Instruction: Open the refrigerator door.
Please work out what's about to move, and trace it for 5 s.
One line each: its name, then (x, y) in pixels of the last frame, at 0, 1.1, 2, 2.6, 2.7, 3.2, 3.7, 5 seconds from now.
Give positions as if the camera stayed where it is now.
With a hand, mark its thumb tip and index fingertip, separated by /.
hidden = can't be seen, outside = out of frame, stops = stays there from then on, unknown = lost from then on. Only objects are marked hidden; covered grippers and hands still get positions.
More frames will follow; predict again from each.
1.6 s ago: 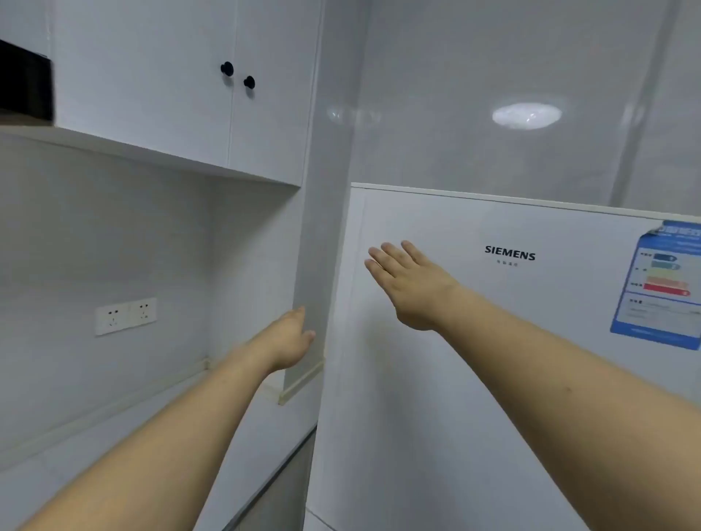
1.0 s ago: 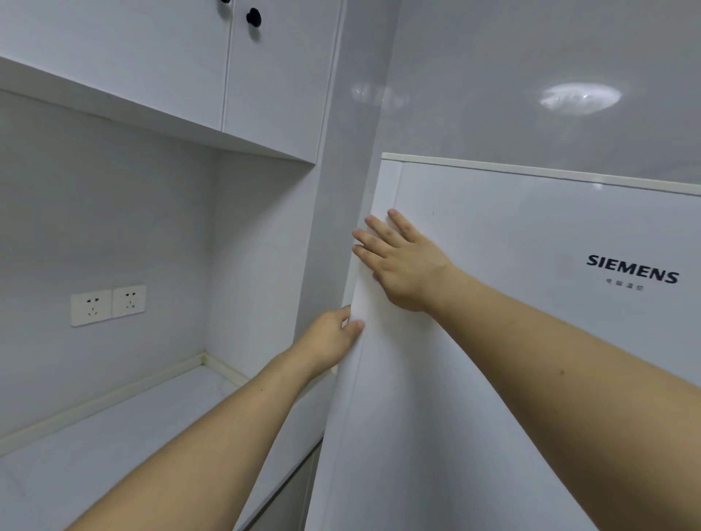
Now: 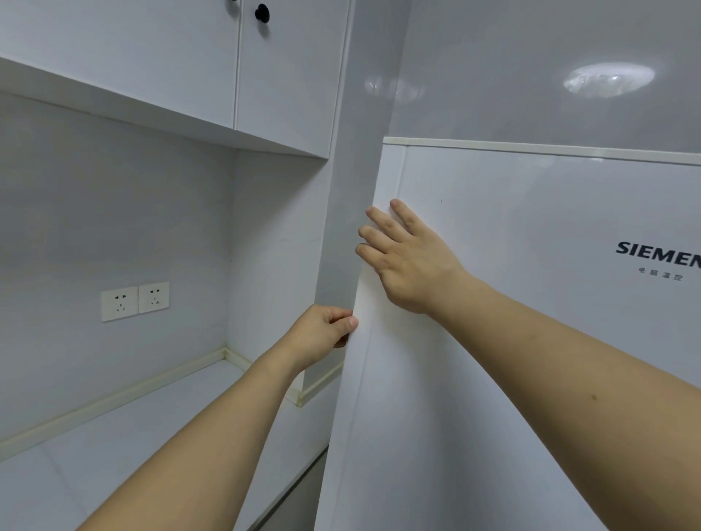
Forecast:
white refrigerator door: (542, 361) outside outside outside outside outside stops
left hand: (354, 318)/(364, 327) outside unknown

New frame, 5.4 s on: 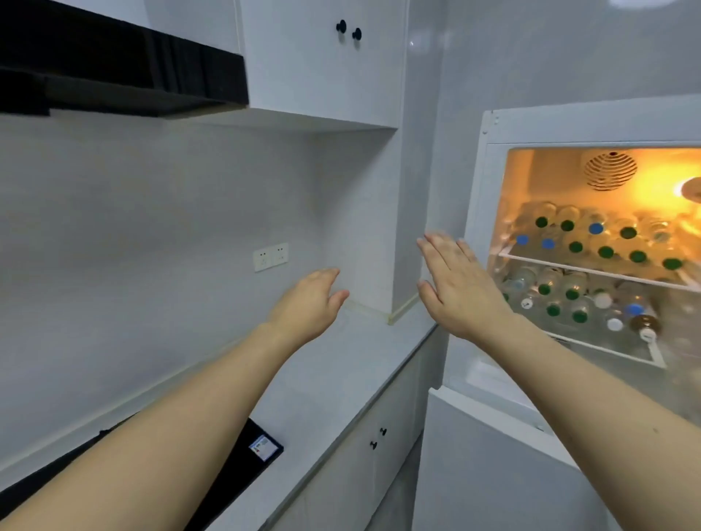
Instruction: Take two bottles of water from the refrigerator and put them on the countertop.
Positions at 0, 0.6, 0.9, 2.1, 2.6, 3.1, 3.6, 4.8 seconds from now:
green-capped labeled water bottle: (544, 215) (544, 215) (544, 215) (550, 207) (549, 209) (547, 209) (546, 208) (364, 300)
green-capped labeled water bottle: (568, 218) (568, 218) (568, 218) (571, 209) (571, 210) (571, 211) (572, 214) (406, 295)
left hand: (343, 286)/(334, 264) (490, 260)/(488, 243) (521, 242)/(516, 241) (544, 214)/(545, 219) (546, 219)/(544, 221) (542, 215)/(547, 216) (544, 199)/(547, 187) (370, 273)/(363, 271)
right hand: (422, 276)/(422, 237) (568, 260)/(580, 229) (577, 252)/(589, 226) (570, 227)/(579, 216) (569, 223)/(579, 203) (572, 222)/(577, 203) (570, 197)/(587, 189) (408, 265)/(419, 269)

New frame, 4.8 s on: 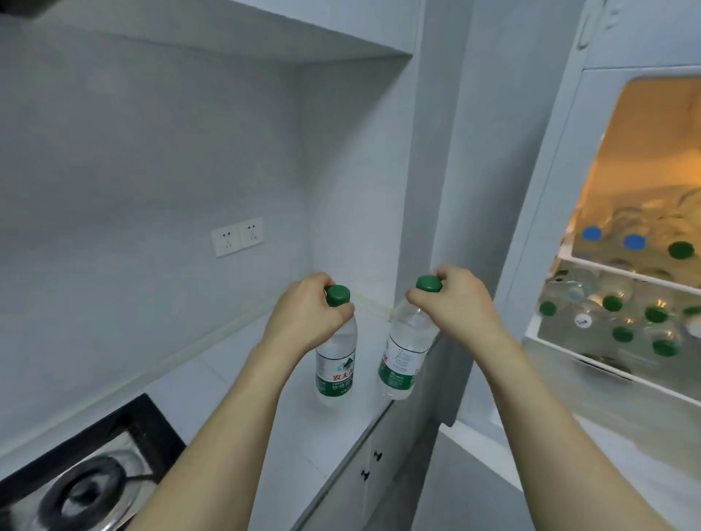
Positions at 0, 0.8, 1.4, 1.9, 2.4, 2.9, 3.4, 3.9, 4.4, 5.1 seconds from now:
green-capped labeled water bottle: (336, 350) (207, 462) outside hidden hidden hidden hidden hidden hidden hidden
green-capped labeled water bottle: (407, 344) (284, 411) outside hidden hidden hidden hidden hidden hidden hidden
left hand: (348, 304)/(337, 299) (202, 419)/(190, 416) outside unknown
right hand: (412, 294)/(430, 299) (270, 380)/(279, 371) outside unknown

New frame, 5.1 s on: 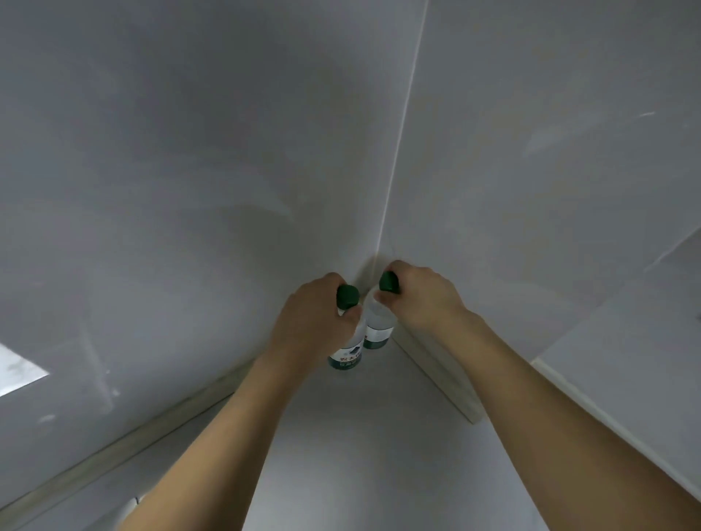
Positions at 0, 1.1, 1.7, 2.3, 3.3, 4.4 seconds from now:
green-capped labeled water bottle: (346, 332) (335, 308) (335, 293) (335, 293) hidden hidden
green-capped labeled water bottle: (380, 316) (369, 294) (369, 294) hidden hidden hidden
left hand: (355, 299)/(343, 292) (348, 287)/(329, 263) (637, 434)/(614, 366) unknown
right hand: (377, 289)/(389, 282) (404, 299)/(419, 261) outside unknown

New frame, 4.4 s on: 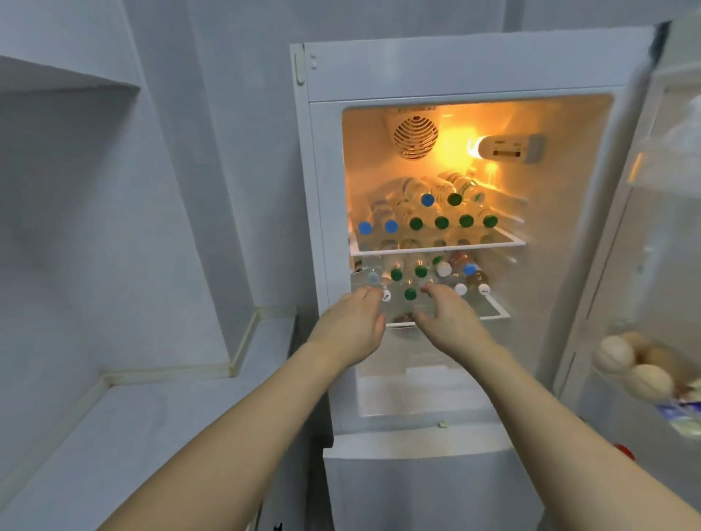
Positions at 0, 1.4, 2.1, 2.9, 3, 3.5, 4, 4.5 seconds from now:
blue-capped water bottle: (419, 193) (423, 180) (429, 185) (355, 261) (330, 292) outside outside hidden
green-capped unlabeled water bottle: (445, 192) (447, 180) (456, 181) (418, 240) (399, 272) (280, 502) outside hidden
left hand: (383, 311)/(380, 295) (431, 199)/(430, 174) (414, 207)/(420, 187) (356, 192)/(335, 205) (331, 221)/(311, 233) (175, 473)/(156, 482) outside unknown
right hand: (417, 312)/(421, 287) (445, 196)/(457, 176) (457, 186)/(467, 176) (418, 193)/(434, 191) (395, 219)/(411, 219) (271, 433)/(288, 425) outside unknown

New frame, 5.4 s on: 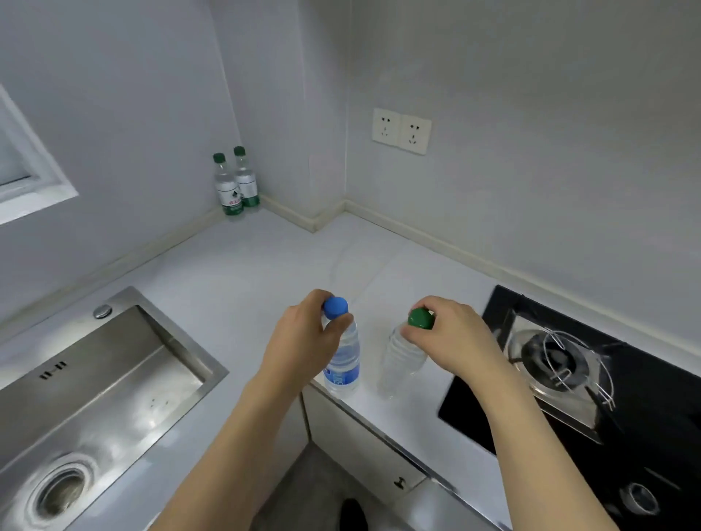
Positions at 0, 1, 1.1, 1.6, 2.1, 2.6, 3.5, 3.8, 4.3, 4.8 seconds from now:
blue-capped water bottle: (341, 348) (190, 201) (183, 196) (178, 182) (177, 183) (174, 181) hidden hidden hidden hidden
green-capped unlabeled water bottle: (403, 355) (221, 195) (210, 187) (193, 174) (191, 172) (191, 170) hidden hidden hidden hidden
left hand: (346, 310)/(336, 307) (193, 190)/(185, 191) (185, 185)/(179, 185) (179, 173)/(174, 172) (180, 176)/(174, 172) (240, 169)/(236, 155) (532, 245)/(545, 221) outside unknown
right hand: (405, 326)/(411, 322) (227, 187)/(230, 183) (215, 181)/(217, 176) (196, 171)/(199, 168) (195, 168)/(190, 154) (271, 168)/(275, 153) (564, 277)/(594, 255) outside unknown

